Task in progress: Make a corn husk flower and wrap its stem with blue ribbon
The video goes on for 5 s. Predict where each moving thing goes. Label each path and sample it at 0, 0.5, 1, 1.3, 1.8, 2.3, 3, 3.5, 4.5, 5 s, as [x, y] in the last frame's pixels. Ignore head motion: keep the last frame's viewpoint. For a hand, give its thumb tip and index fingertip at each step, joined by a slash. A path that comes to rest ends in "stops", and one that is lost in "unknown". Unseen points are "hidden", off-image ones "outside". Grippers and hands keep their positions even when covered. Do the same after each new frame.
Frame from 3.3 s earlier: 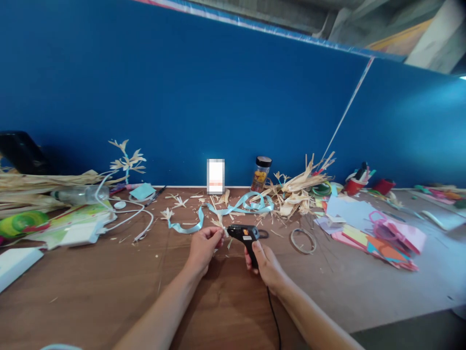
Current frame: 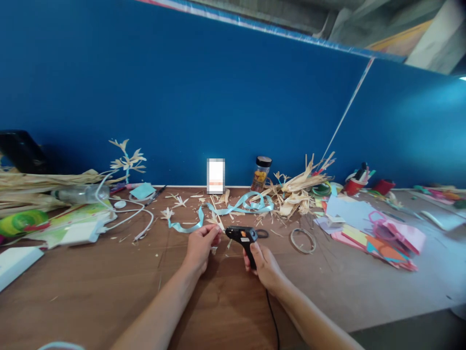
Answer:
black hot glue gun: [244, 236] [245, 235] [290, 233] [302, 241] [305, 244] stops
left hand: [221, 227]/[222, 230] [226, 231]/[227, 234] [222, 227]/[222, 228] [222, 227]/[222, 229] [221, 226]/[222, 228] [226, 229]/[226, 230] [227, 231]/[227, 234] [229, 232]/[230, 233] [231, 232]/[230, 233] [227, 229]/[226, 233]
right hand: [251, 242]/[245, 256] [253, 240]/[245, 253] [293, 242]/[296, 236] [305, 250]/[311, 245] [224, 237]/[227, 230] [227, 235]/[227, 231] [227, 237]/[225, 230] [231, 239]/[225, 232] [234, 235]/[241, 229] [237, 230]/[238, 228]

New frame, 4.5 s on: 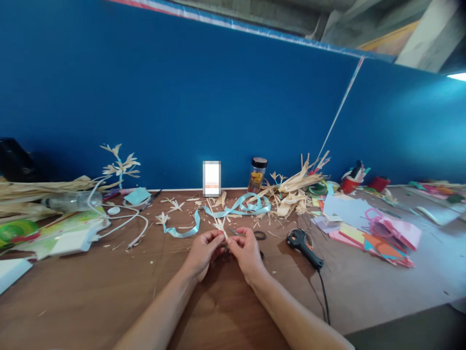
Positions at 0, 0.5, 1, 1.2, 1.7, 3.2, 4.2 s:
right hand: [230, 239]/[237, 232] [233, 233]/[234, 231] [223, 241]/[222, 239] [224, 240]/[222, 240] [222, 242]/[223, 235] [230, 236]/[227, 241] [232, 237]/[228, 242]

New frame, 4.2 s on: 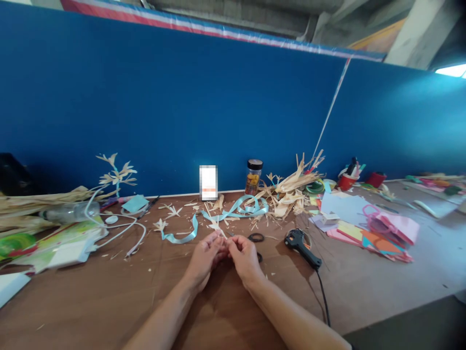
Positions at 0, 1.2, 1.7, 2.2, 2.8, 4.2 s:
corn husk flower with bare stem: [216, 226] [213, 229] [215, 229] [216, 230] [216, 230] [229, 224]
left hand: [223, 238]/[225, 236] [220, 238]/[220, 237] [221, 239]/[222, 239] [222, 239]/[223, 243] [222, 239]/[225, 242] [214, 233]/[216, 228]

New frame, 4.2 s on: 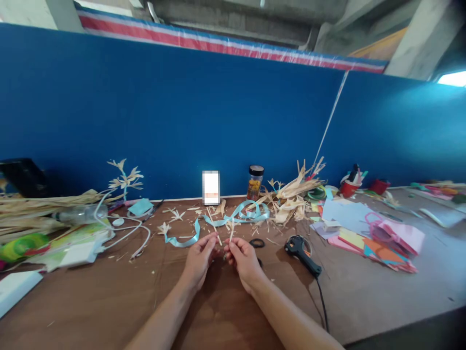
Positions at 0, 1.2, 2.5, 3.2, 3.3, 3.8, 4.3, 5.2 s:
corn husk flower with bare stem: [231, 229] [225, 245] stops
left hand: [216, 238]/[217, 233] [223, 253]/[224, 254] [220, 248]/[223, 248] [225, 251]/[227, 249] stops

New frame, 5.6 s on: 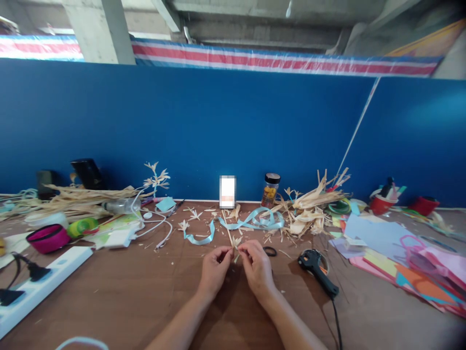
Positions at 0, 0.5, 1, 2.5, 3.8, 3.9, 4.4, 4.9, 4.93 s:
right hand: [244, 251]/[238, 252] [243, 250]/[238, 249] [243, 252]/[238, 249] [245, 246]/[244, 252] [240, 254]/[236, 254] [241, 254]/[236, 253] [235, 257]/[235, 253] stops

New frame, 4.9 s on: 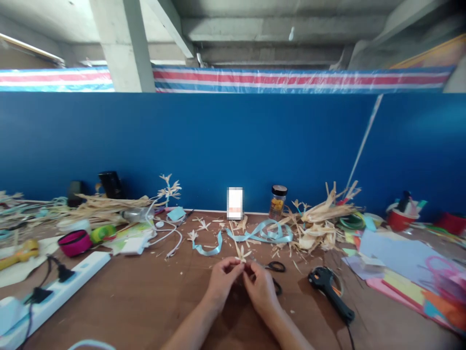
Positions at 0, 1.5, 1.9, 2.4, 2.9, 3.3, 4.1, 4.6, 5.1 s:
corn husk flower with bare stem: [241, 255] [230, 259] [229, 262] [232, 261] [231, 260] [230, 260] [238, 266] stops
light blue ribbon: [245, 237] [245, 237] [245, 237] [245, 237] [248, 237] [248, 236] [232, 249] [211, 275] [223, 257]
corn husk flower with ribbon-wrapped stem: [193, 236] [193, 236] [193, 236] [193, 236] [193, 237] [192, 235] [188, 231] [175, 242] [194, 239]
left hand: [244, 263]/[244, 263] [237, 270]/[233, 272] [236, 273]/[233, 273] [188, 250]/[190, 253] [192, 246]/[193, 251] [190, 245]/[191, 251] [190, 247]/[189, 257] [179, 262]/[180, 270] [196, 253]/[198, 259]
right hand: [244, 270]/[240, 265] [236, 271]/[233, 270] [234, 277]/[231, 272] [238, 272]/[235, 269] [237, 274]/[234, 271] [238, 273]/[234, 271] [251, 275]/[247, 277] [249, 274]/[250, 275] [245, 254]/[247, 249]

